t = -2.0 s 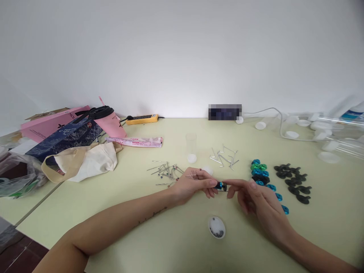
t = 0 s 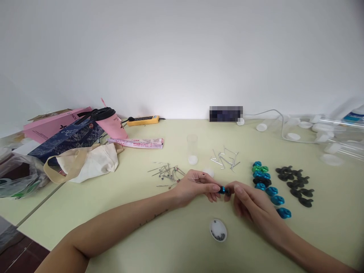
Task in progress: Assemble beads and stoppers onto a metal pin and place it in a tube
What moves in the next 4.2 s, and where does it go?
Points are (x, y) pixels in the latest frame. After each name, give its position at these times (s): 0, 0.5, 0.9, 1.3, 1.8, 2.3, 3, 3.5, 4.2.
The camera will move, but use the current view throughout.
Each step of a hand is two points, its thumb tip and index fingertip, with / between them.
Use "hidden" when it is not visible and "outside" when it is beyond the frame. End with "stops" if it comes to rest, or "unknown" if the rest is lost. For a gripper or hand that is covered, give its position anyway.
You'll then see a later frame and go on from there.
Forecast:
left hand: (221, 189)/(221, 189) (219, 184)/(219, 187) (219, 186)/(220, 187) (220, 187)/(220, 188) (220, 185)/(220, 181) stops
right hand: (233, 187)/(229, 200) (227, 189)/(224, 193) (226, 190)/(225, 198) (229, 187)/(227, 199) (230, 186)/(226, 194) (225, 190)/(221, 186) (233, 186)/(223, 183) (235, 185)/(224, 185) (238, 183)/(226, 183)

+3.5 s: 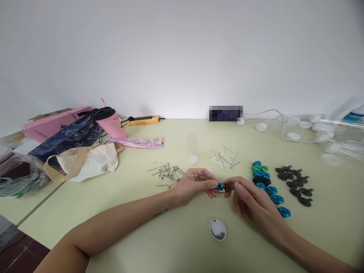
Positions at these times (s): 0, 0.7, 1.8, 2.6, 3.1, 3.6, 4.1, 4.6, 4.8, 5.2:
right hand: (234, 184)/(224, 184) (238, 182)/(226, 182) (243, 183)/(225, 181) (244, 182)/(226, 182) (244, 182)/(225, 181) (243, 182)/(225, 181) (243, 182)/(225, 181) (237, 183)/(225, 188) (227, 187)/(229, 207) (224, 191)/(222, 191)

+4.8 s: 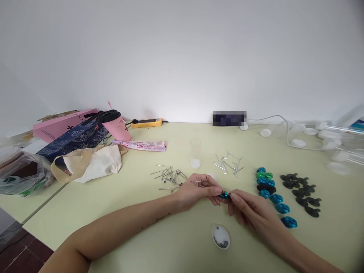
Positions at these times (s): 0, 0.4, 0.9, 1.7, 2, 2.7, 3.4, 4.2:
left hand: (223, 191)/(220, 192) (222, 190)/(220, 191) (222, 188)/(220, 190) (221, 186)/(221, 185) (221, 185)/(224, 185) (224, 191)/(225, 191) (223, 191)/(223, 191) (223, 190)/(221, 190)
right hand: (231, 194)/(232, 214) (227, 198)/(225, 197) (238, 190)/(227, 192) (242, 188)/(227, 186) (242, 189)/(227, 189) (229, 194)/(231, 208) (230, 193)/(232, 211) (233, 191)/(232, 202)

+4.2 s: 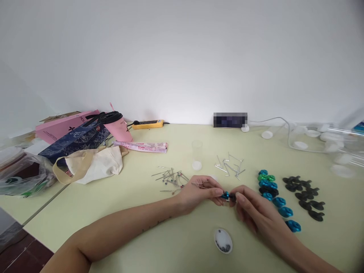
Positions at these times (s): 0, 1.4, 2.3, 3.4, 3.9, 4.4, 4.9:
right hand: (235, 194)/(233, 205) (237, 193)/(228, 195) (247, 189)/(229, 191) (245, 190)/(229, 187) stops

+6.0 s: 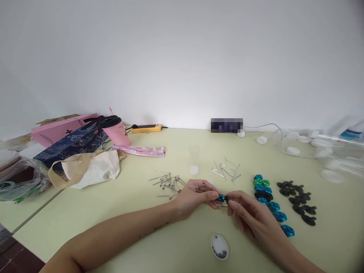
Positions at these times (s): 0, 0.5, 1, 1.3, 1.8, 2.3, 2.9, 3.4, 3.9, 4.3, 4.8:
right hand: (230, 201)/(224, 200) (237, 196)/(223, 193) (239, 196)/(224, 193) (238, 196)/(224, 194) (239, 196)/(225, 193) stops

